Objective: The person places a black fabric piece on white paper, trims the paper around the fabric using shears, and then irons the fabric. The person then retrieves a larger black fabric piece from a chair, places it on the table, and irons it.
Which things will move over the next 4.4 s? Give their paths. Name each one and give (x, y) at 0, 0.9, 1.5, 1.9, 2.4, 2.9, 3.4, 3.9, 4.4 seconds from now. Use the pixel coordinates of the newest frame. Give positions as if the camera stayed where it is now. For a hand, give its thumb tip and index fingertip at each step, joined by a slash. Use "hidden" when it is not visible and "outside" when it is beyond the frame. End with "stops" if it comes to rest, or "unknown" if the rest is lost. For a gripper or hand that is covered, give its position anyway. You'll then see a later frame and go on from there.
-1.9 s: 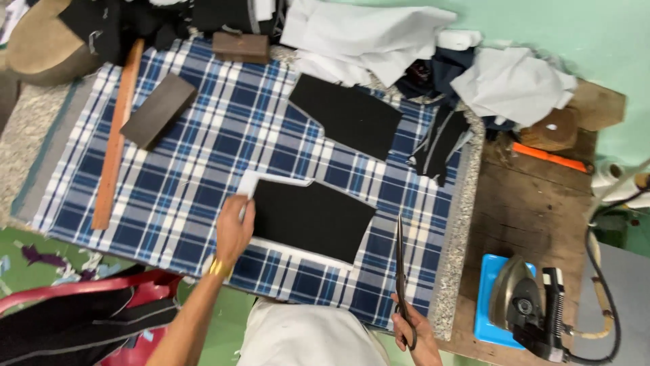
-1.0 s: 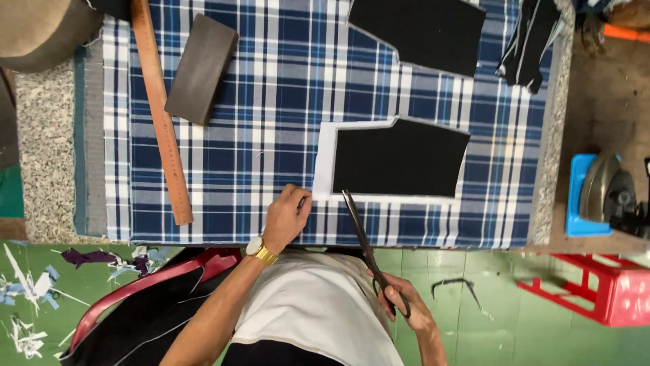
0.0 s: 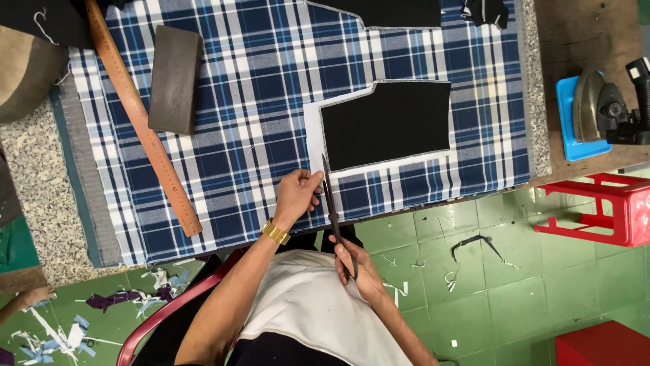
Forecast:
large dark tailor's shears: (334, 222) (332, 201) (328, 181) (329, 168) (376, 171) (477, 82) (486, 47) (478, 48) (478, 48)
white backing paper sheet: (377, 129) (377, 129) (376, 129) (379, 129) (348, 174) stops
small black fabric panel: (386, 10) (386, 10) (386, 10) (386, 10) (386, 10) (386, 10) (386, 10) (386, 10) outside
narrow white paper strip: hidden hidden hidden (313, 141) (297, 191) hidden hidden hidden hidden
left hand: (322, 173)/(317, 182) (317, 175)/(318, 181) (317, 175)/(317, 183) (318, 175)/(317, 183) (295, 220)/(297, 231) (316, 199)/(304, 198) (299, 160)/(289, 158) (298, 161)/(288, 158) (335, 135)/(330, 132)
right hand: (336, 245)/(328, 236) (334, 223)/(326, 225) (328, 198)/(323, 207) (331, 177)/(322, 190) (388, 205)/(379, 192) (491, 112)/(496, 88) (518, 65)/(500, 47) (456, 28)/(462, 44) outside

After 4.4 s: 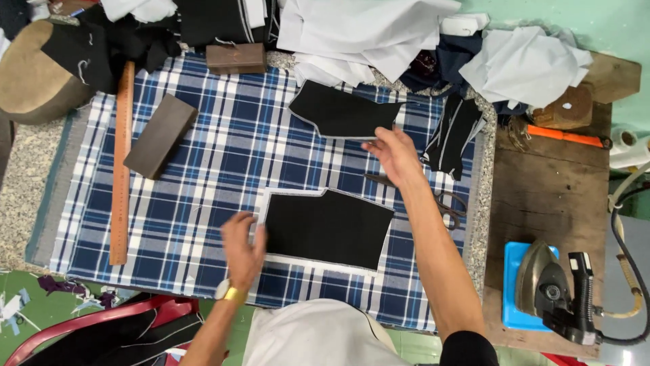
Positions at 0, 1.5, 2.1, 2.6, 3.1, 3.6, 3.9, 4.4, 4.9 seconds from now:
small black fabric panel: (343, 112) (326, 228) stops
steam iron with black handle: (552, 290) (555, 294) (565, 305) (455, 302) (280, 230) (388, 245) (377, 244) (264, 228) (348, 237)
left hand: (260, 226)/(258, 222) (252, 239)/(244, 233) (237, 244)/(230, 238) (213, 192)/(207, 178) (211, 185)/(204, 174) (210, 186)/(205, 175) (208, 184)/(203, 173) (203, 184)/(204, 178) (206, 184)/(206, 180)
right hand: (376, 130)/(377, 128) (560, 276)/(592, 262) (577, 280)/(585, 303) (452, 277)/(467, 280) (238, 218)/(263, 212) (373, 214)/(394, 227) (366, 214)/(378, 233) (219, 210)/(241, 215) (330, 214)/(350, 221)

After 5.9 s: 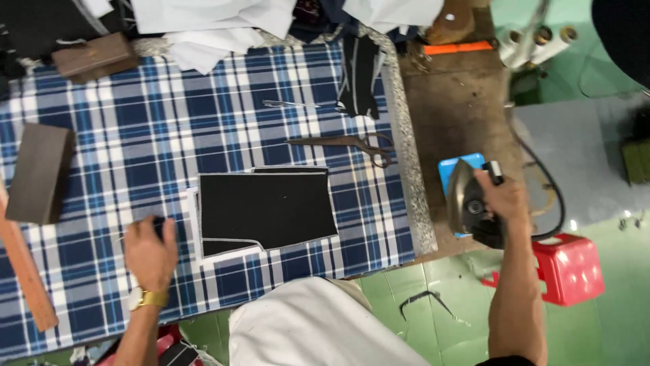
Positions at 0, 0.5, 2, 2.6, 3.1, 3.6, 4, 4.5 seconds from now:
steam iron with black handle: (477, 203) (481, 184) stops
left hand: (170, 221)/(155, 216) (213, 227)/(186, 232) (217, 223)/(201, 222) stops
right hand: (477, 171)/(483, 200) (491, 151)/(512, 154) (344, 85)/(379, 63) (342, 85)/(374, 64) (343, 84)/(375, 62) (343, 82)/(378, 62) (337, 86)/(369, 61) (342, 76)/(374, 70)

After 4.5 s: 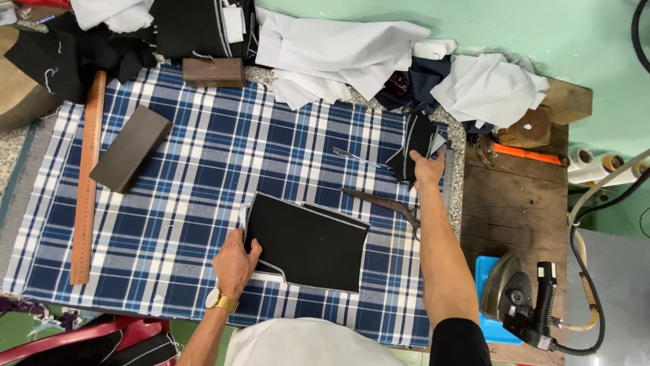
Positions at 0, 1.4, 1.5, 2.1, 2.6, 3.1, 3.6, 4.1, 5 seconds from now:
small black fabric panel: (267, 269) (267, 269) (267, 269) (346, 249) hidden hidden hidden hidden hidden
white backing paper sheet: (266, 278) (266, 279) (269, 279) (321, 252) (352, 258) (354, 263) (423, 204) (482, 121) (439, 128)
small black fabric panel: (307, 243) (307, 245) (310, 246) (352, 254) hidden hidden hidden hidden hidden
bunch of narrow black fabric pieces: (416, 146) (306, 247) (306, 247) hidden hidden hidden hidden hidden hidden
left hand: (255, 242)/(244, 233) (258, 238)/(243, 232) (260, 240)/(252, 234) (304, 255)/(290, 250) (354, 279)/(346, 270) (323, 259)/(317, 251) (275, 239)/(272, 228) stops
right hand: (410, 148)/(441, 151) (338, 266)/(344, 253) (353, 264)/(362, 250) (352, 266)/(364, 252) (373, 260)/(375, 251) (359, 262)/(354, 258) (418, 218)/(420, 202) (469, 136)/(456, 137) (413, 168)/(417, 158)

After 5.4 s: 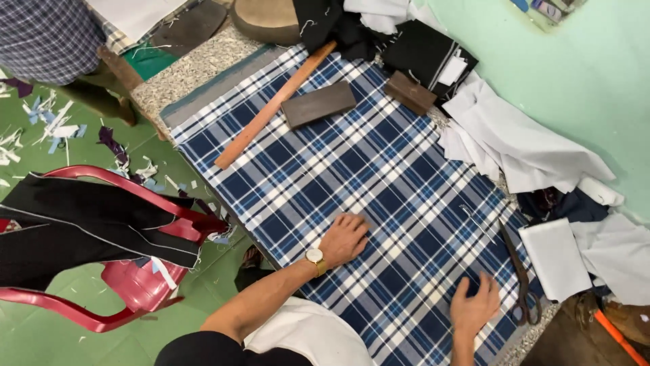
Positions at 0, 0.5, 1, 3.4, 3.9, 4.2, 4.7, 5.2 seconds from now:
long wooden ruler: (275, 106) (273, 101) (256, 54) (240, 57) stops
dark grey-brown rectangular block: (319, 105) (317, 104) (326, 56) stops
long black trouser fabric panel: (91, 224) (91, 224) (91, 224) (91, 224) (87, 230) (52, 243) outside (328, 211)
left hand: (368, 237)/(366, 224) (302, 131)/(289, 103) (302, 67)/(301, 42) (12, 214)/(17, 215) outside outside outside (82, 275)/(113, 281)
right hand: (471, 276)/(482, 276) (425, 296)/(440, 306) (417, 292)/(435, 298) unknown

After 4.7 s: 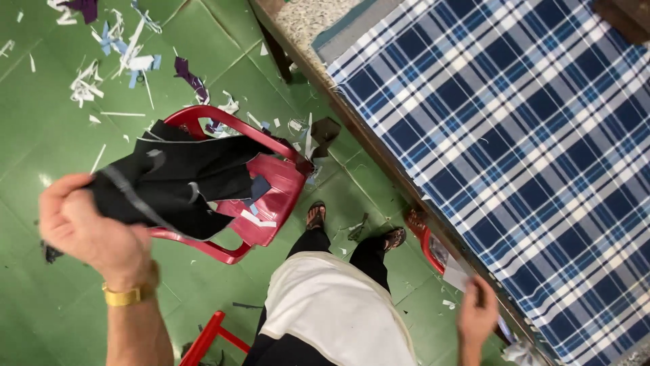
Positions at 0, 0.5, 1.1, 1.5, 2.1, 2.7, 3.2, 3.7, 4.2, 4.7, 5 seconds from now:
long black trouser fabric panel: (168, 183) outside outside (569, 172) (517, 177) (563, 163) outside (523, 155) (549, 153) stops
left hand: (84, 199)/(91, 185) outside outside (522, 104)/(542, 100) (464, 70)/(469, 67) (496, 15)/(501, 9) outside (398, 87)/(403, 86) (485, 62)/(495, 44) (445, 23)/outside (476, 37)/(494, 18)
right hand: (472, 287)/(475, 277) (491, 213)/(500, 209) (543, 212)/(544, 201) (613, 295)/(649, 287) (571, 320)/(589, 305) outside outside (622, 344)/(625, 318) (643, 273)/outside (608, 260)/(636, 262) (636, 281)/outside

